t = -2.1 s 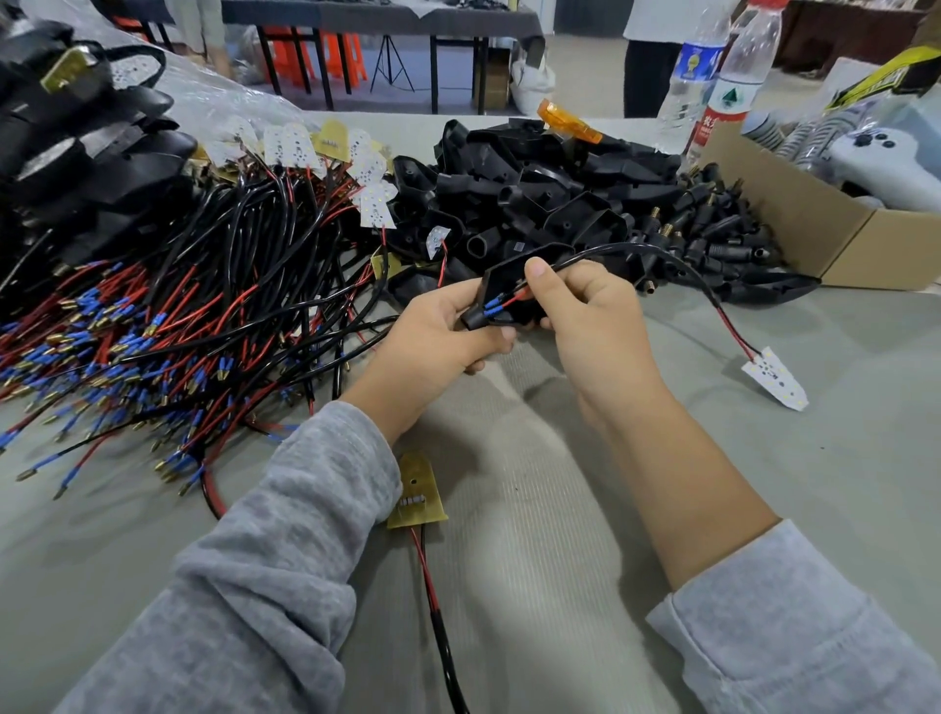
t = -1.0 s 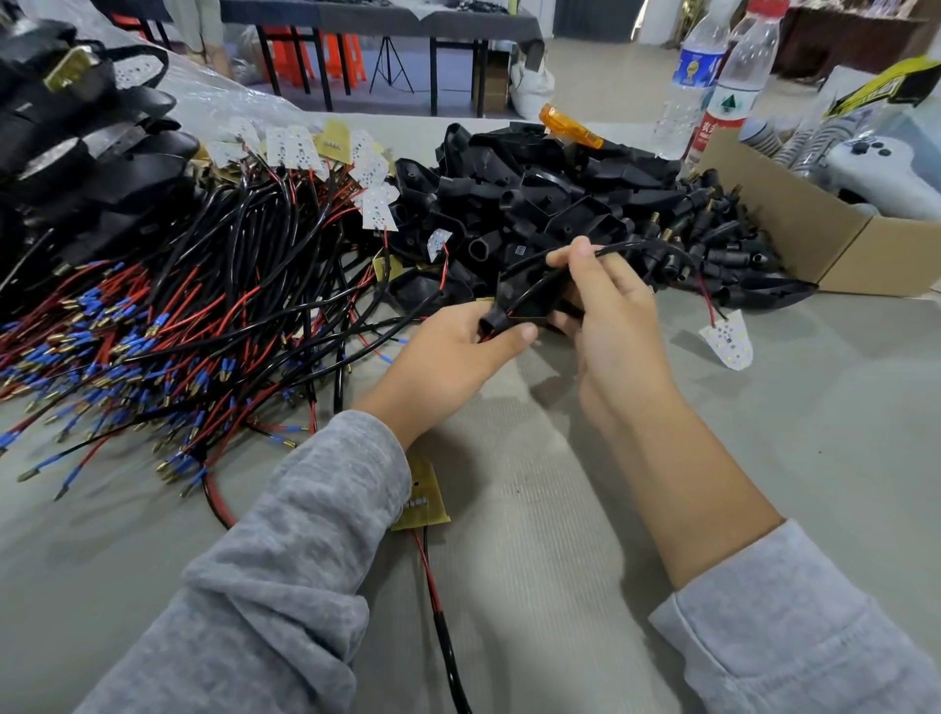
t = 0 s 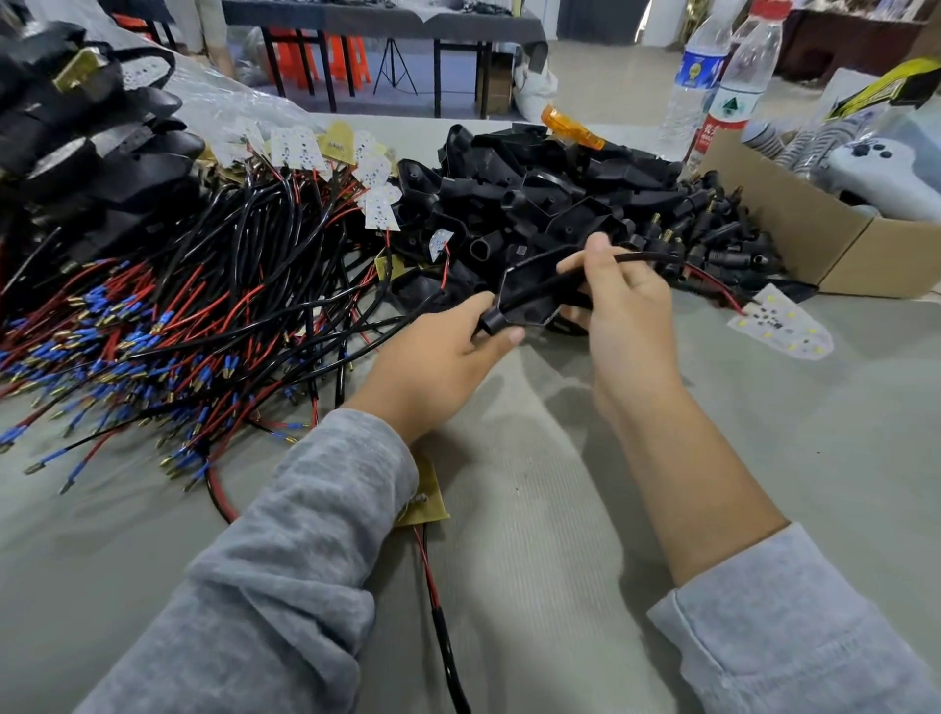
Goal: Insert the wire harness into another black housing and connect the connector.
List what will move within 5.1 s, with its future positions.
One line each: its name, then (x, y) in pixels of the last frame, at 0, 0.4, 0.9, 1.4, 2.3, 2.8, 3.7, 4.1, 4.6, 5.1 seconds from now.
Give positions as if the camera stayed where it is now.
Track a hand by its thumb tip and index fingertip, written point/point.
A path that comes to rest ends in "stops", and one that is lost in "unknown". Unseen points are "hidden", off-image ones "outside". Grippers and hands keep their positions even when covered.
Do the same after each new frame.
wire harness with white LED board: (647, 258) (603, 267) (656, 283) (644, 274) (623, 212) (607, 241) (561, 273) (534, 282) stops
black plastic lamp housing: (532, 289) (530, 292) (524, 302) (521, 296) (516, 283) (505, 278) (518, 289) (522, 294) (528, 277) (533, 270)
left hand: (519, 324)/(509, 318) (499, 322)/(485, 332) (455, 313)/(458, 309) (501, 323)/(482, 330) (501, 292)/(473, 333) (486, 299)/(467, 309) (498, 310)/(492, 290) (506, 310)/(497, 290) (518, 306)/(517, 299) (508, 307)/(527, 311)
right hand: (591, 236)/(556, 272) (519, 267)/(502, 298) (570, 252)/(539, 289) (523, 269)/(533, 258) (495, 293)/(518, 262) (621, 228)/(583, 242) (573, 263)/(559, 266) (537, 266)/(529, 265) (552, 266)/(534, 275) (555, 256)/(558, 251)

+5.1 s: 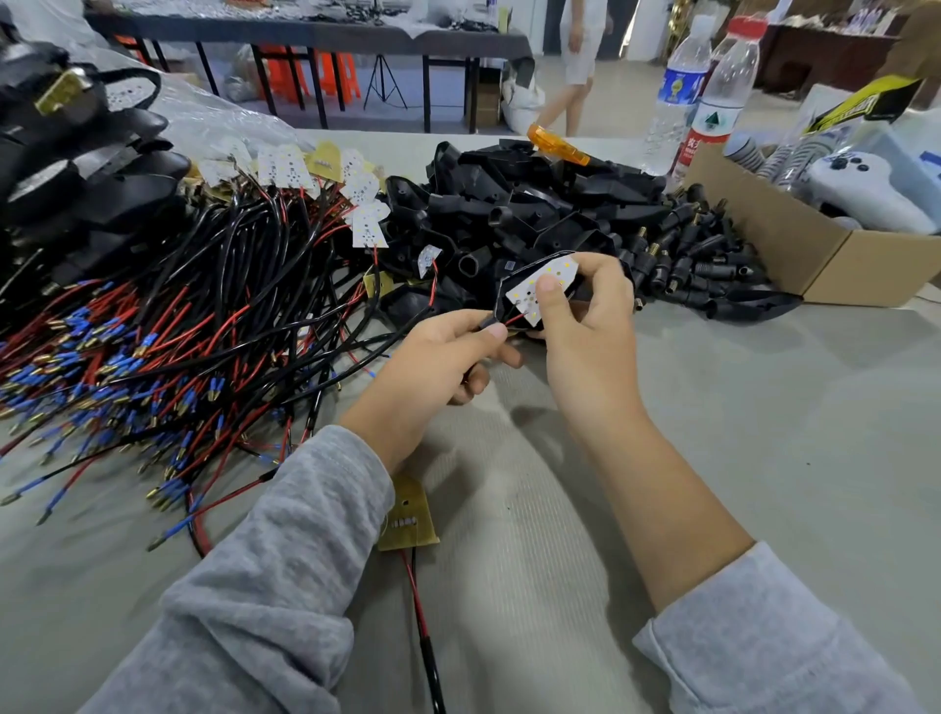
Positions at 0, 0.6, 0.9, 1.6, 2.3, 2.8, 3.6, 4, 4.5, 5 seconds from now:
wire harness with white LED board: (526, 294) (476, 262) (477, 263) (482, 270) (416, 356) (411, 352) (522, 277) (483, 301) (452, 310) (472, 325)
black plastic lamp housing: (522, 287) (492, 259) (495, 256) (502, 266) (386, 175) (353, 167) (358, 261) (386, 283) (432, 281) (444, 300)
black cylindrical connector with brass thread: hidden hidden hidden hidden hidden (447, 365) (567, 270) (572, 234) (500, 267) (511, 275)
left hand: (499, 325)/(517, 328) (460, 294)/(451, 325) (459, 293)/(454, 320) (462, 296)/(455, 335) (371, 248)/(376, 280) (354, 243)/(371, 264) (425, 270)/(406, 264) (431, 275)/(434, 285) (434, 276)/(474, 299) (478, 298)/(472, 287)
right hand: (544, 274)/(547, 268) (584, 290)/(589, 274) (652, 286)/(656, 279) (636, 268)/(633, 257) (475, 312)/(434, 315) (390, 377)/(407, 383) (540, 296)/(539, 318) (515, 295)/(532, 251) (459, 325)/(460, 298) (480, 305)/(475, 308)

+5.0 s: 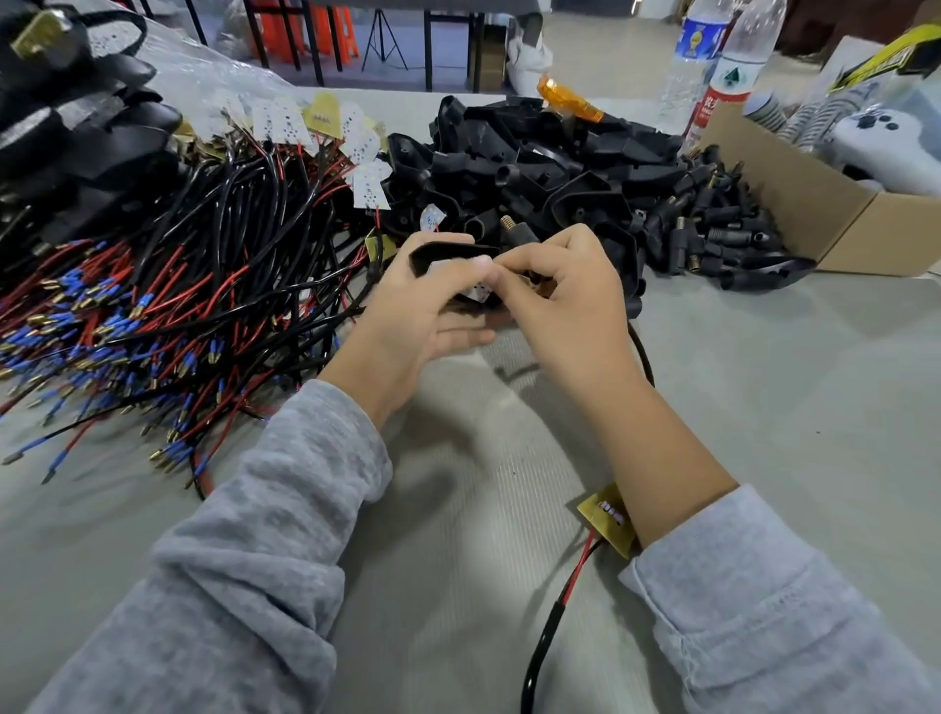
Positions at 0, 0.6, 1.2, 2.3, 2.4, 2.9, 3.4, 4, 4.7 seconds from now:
wire harness with white LED board: (478, 287) (532, 194) (582, 205) (501, 245) (501, 251) (463, 298) (442, 294) (526, 257) (541, 329)
black plastic lamp housing: (448, 261) (423, 240) (529, 365) (520, 417) (504, 422) (530, 442) (507, 427) (484, 437) (455, 457)
black cylindrical connector with brass thread: (519, 234) (506, 250) (512, 252) (454, 258) (452, 262) (486, 264) (462, 254) (501, 324) (505, 327)
left hand: (485, 258)/(478, 247) (417, 231)/(408, 237) (539, 355)/(519, 331) (470, 258)/(482, 277) (453, 248)/(469, 265) (465, 233)/(502, 257) (438, 224)/(480, 250) (512, 296)/(497, 336) (517, 290)/(512, 321)
right hand: (486, 266)/(481, 269) (490, 260)/(482, 291) (528, 247)/(505, 278) (473, 273)/(474, 321) (470, 279)/(497, 328) (450, 326)/(476, 359) (522, 242)/(500, 251) (587, 215)/(540, 202) (567, 220)/(529, 222)

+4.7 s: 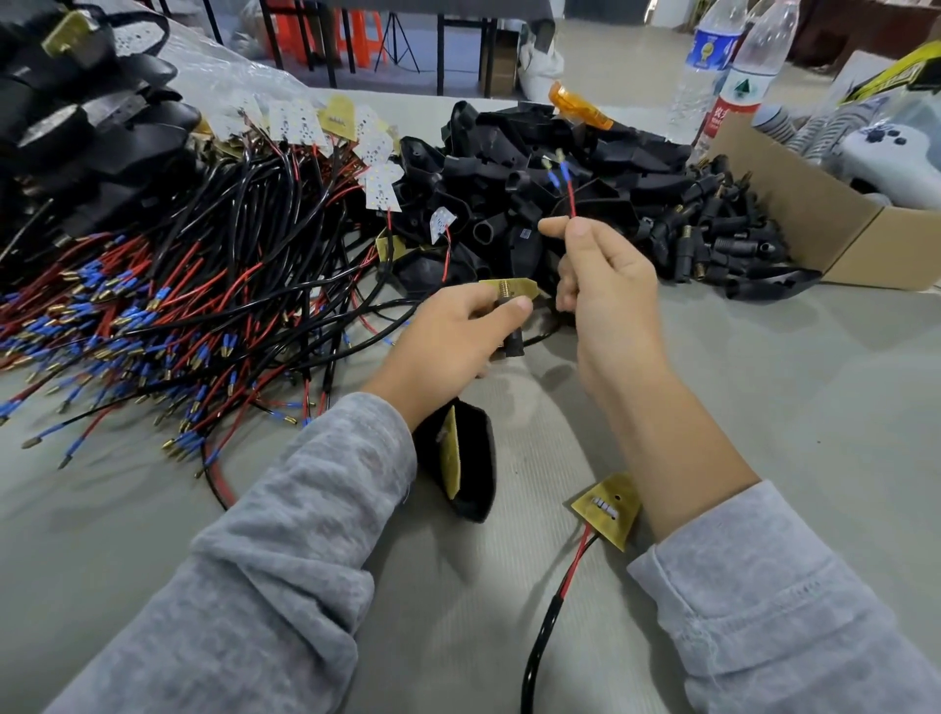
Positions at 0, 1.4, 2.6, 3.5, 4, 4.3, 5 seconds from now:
wire harness with white LED board: (547, 333) (553, 395) (551, 382) (530, 392) (527, 386) (553, 402) (550, 402)
black plastic lamp housing: (459, 456) (430, 507) (422, 553) (425, 562) (453, 553) (447, 573) (448, 574)
black cylindrical connector with brass thread: (512, 330) (469, 251) (507, 273) (455, 275) (452, 279) (450, 281) (467, 265)
left hand: (525, 294)/(519, 324) (447, 252)/(457, 234) (483, 276)/(490, 263) (461, 242)/(471, 263) (427, 236)/(437, 262) (475, 251)/(473, 287) (468, 270)/(451, 234)
right hand: (576, 226)/(539, 227) (531, 257)/(516, 277) (542, 271)/(520, 266) (486, 282)/(484, 278) (489, 296)/(484, 294) (496, 279)/(491, 296) (514, 270)/(509, 280)

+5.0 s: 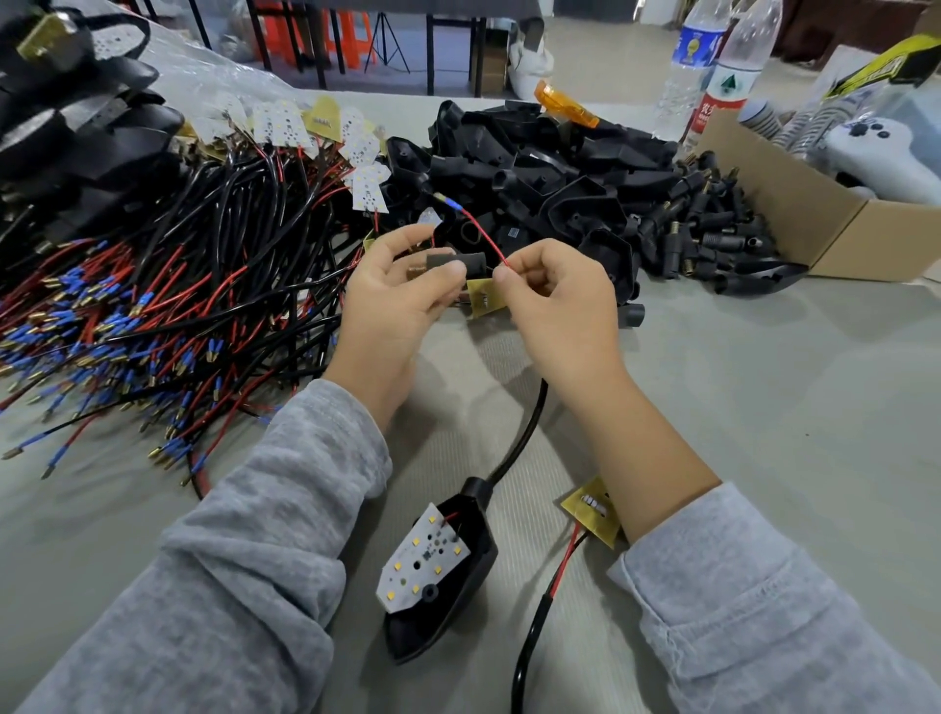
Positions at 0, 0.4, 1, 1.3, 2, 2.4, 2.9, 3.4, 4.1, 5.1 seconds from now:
wire harness with white LED board: (540, 400) (537, 387) (534, 379) (541, 381) (494, 374) (484, 372) (484, 375) (486, 375) (484, 376) (508, 376)
black plastic lamp housing: (440, 574) (445, 576) (451, 580) (444, 579) (459, 599) stops
black cylindrical connector with brass thread: (454, 265) (456, 258) (481, 261) (482, 273) (455, 259) (446, 257) (448, 257) (450, 262) (453, 261) (465, 257)
left hand: (455, 270)/(437, 234) (456, 261)/(429, 239) (457, 258)/(460, 239) (438, 242)/(470, 243) (408, 244)/(436, 244) (404, 251)/(431, 251) (401, 250)/(432, 249) (399, 247)/(429, 244) (406, 246)/(435, 241) (417, 239)/(447, 234)
right hand: (501, 269)/(496, 279) (504, 253)/(500, 249) (522, 255)/(515, 239) (516, 256)/(499, 247) (514, 248)/(531, 274) (522, 252)/(525, 266) (513, 266)/(533, 273) (514, 271)/(529, 275) (504, 247)/(495, 273) (500, 261)/(521, 270)

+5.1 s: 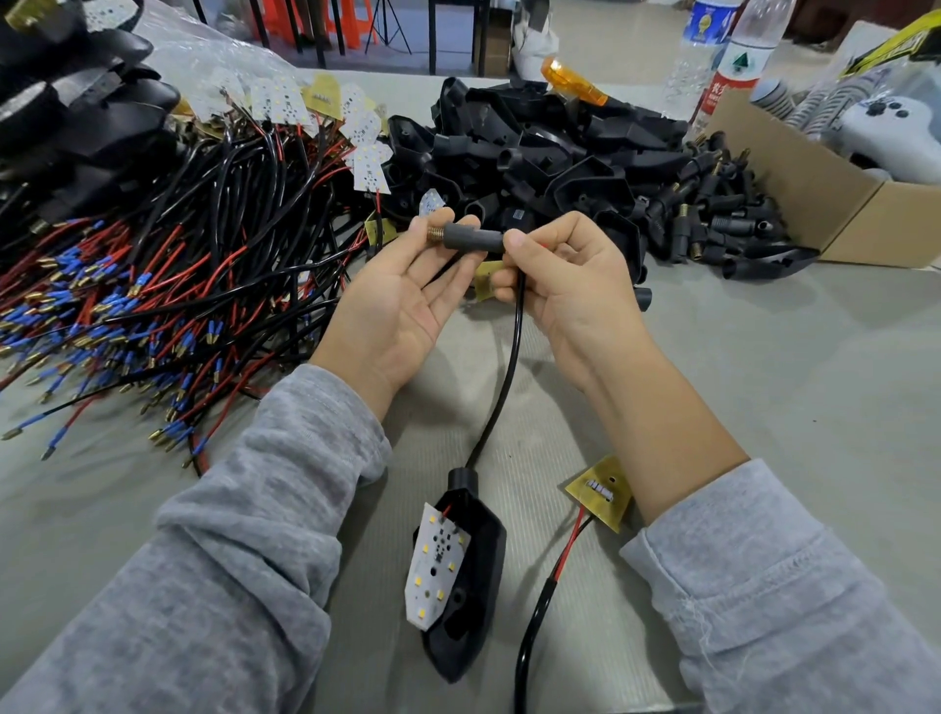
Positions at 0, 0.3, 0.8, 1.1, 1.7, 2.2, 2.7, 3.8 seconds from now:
wire harness with white LED board: (513, 361) (516, 361) (524, 359) (519, 361) (514, 367) (534, 365) (519, 363) (550, 378)
left hand: (420, 220)/(451, 214) (415, 224)/(448, 216) (413, 225)/(446, 220) (411, 227)/(442, 221) (417, 226)/(452, 224) (446, 234)/(451, 218) (440, 228)/(447, 214) (460, 235)/(462, 223)
right hand: (505, 242)/(527, 251) (534, 217)/(513, 240) (519, 231)/(525, 237) (512, 233)/(513, 240) (509, 241)/(518, 247) (517, 234)/(519, 245) (501, 240)/(515, 255) (518, 237)/(512, 246)

